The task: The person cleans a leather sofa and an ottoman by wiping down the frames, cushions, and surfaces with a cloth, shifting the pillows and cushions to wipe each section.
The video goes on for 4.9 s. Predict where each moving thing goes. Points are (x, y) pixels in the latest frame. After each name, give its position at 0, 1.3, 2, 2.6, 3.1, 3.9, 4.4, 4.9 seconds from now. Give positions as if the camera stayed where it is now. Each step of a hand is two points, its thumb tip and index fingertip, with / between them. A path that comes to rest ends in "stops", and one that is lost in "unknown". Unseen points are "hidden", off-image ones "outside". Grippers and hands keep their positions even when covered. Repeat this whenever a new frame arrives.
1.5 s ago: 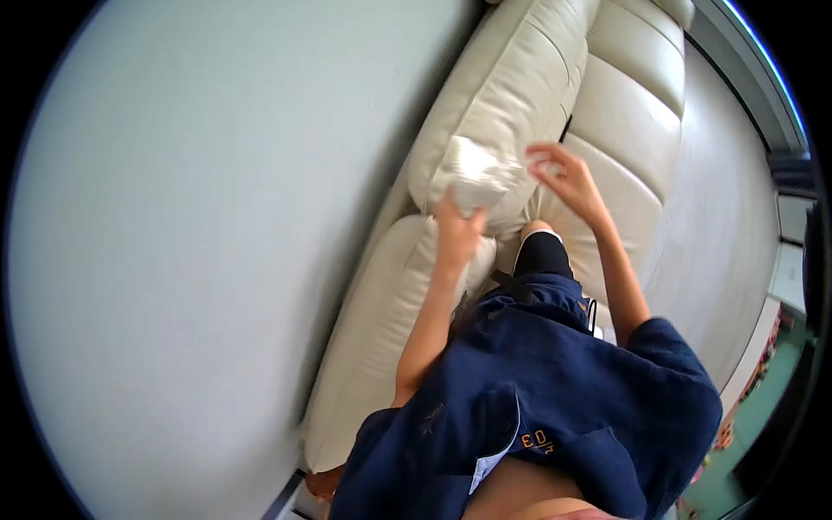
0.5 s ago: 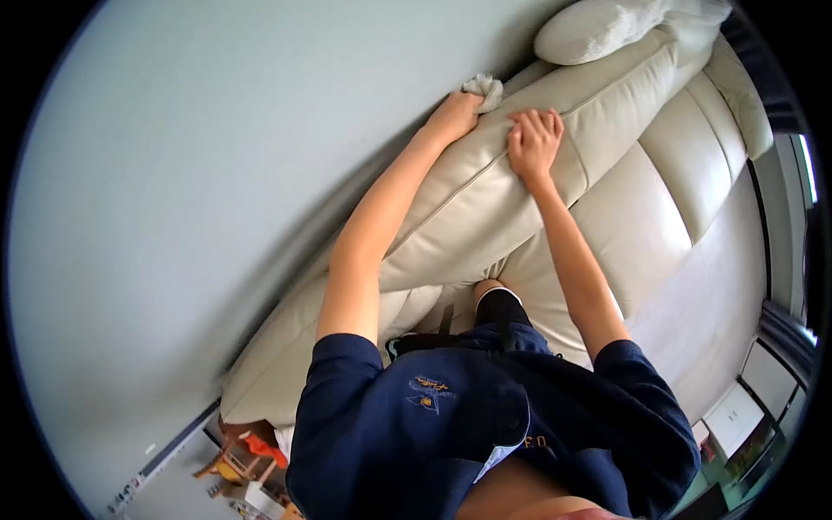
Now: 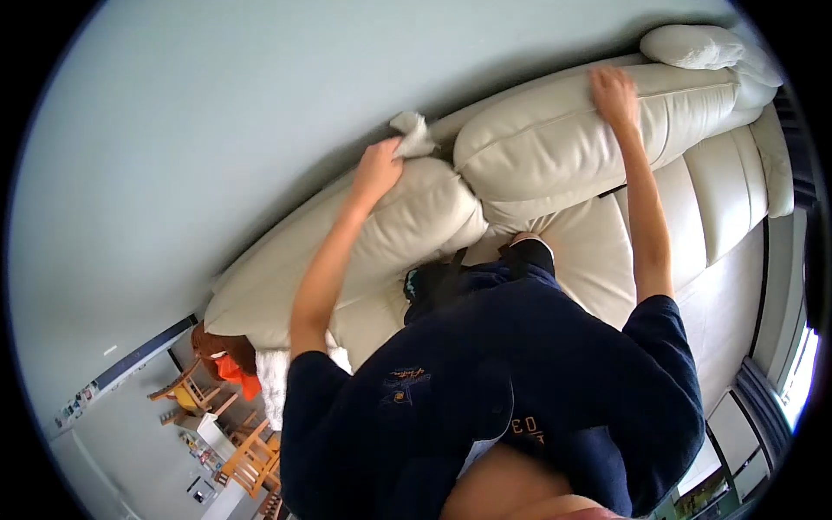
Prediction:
white cleaning cloth: (412, 134) (619, 73) (464, 95) (669, 81) (546, 110) (652, 57) (559, 72) (430, 111)
left hand: (400, 155)/(407, 145) (601, 85)/(607, 81) (440, 123)/(448, 109) (648, 75)/(661, 76) (510, 117)/(540, 108) (635, 54)/(642, 53) (533, 80)/(542, 78) (420, 132)/(422, 116)
right hand: (593, 76)/(594, 74) (570, 106)/(571, 109) (561, 89)/(559, 83) (689, 99)/(707, 110) (678, 85)/(700, 96) (668, 91)/(690, 99) (666, 88)/(690, 98) (672, 107)/(686, 107)

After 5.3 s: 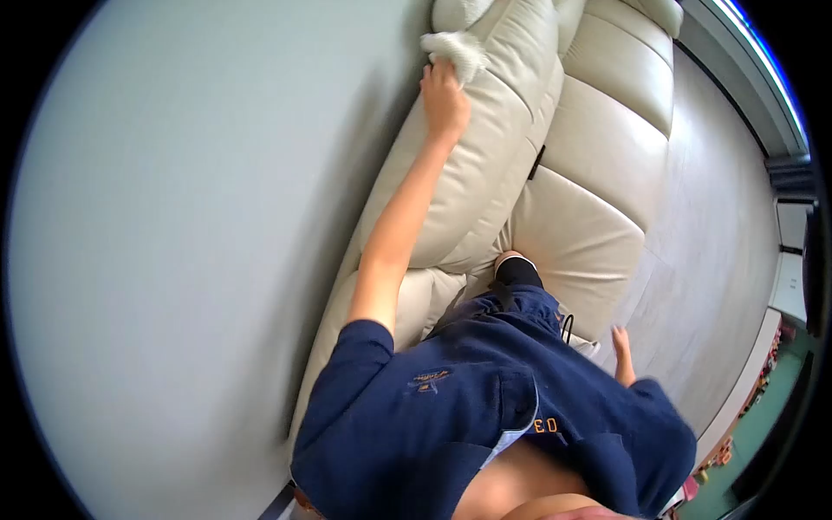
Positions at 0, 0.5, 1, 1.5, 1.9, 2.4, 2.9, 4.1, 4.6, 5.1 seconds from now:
white cleaning cloth: (455, 53) (519, 190) (437, 263) (330, 377) (304, 469) (298, 477) (262, 445) (452, 199) (470, 205) (531, 142)
long white plush pillow: (460, 12) (460, 12) outside outside (261, 436) (288, 428) (282, 386) stops
left hand: (454, 87)/(449, 65) (514, 196)/(513, 190) (432, 293)/(419, 278) (354, 389)/(340, 387) (317, 470)/(308, 466) (309, 474)/(295, 484) (279, 438)/(270, 439) (414, 160)/(401, 144) (416, 156)/(403, 144) (419, 155)/(403, 143)
right hand: (611, 326)/(611, 325) (578, 234)/(575, 233) (450, 10)/outside outside/(221, 7) (235, 492)/(242, 484) (305, 440)/(277, 446) (296, 453)/(271, 435) (477, 202)/(457, 194) (480, 231)/(475, 209) (527, 161)/(528, 157)

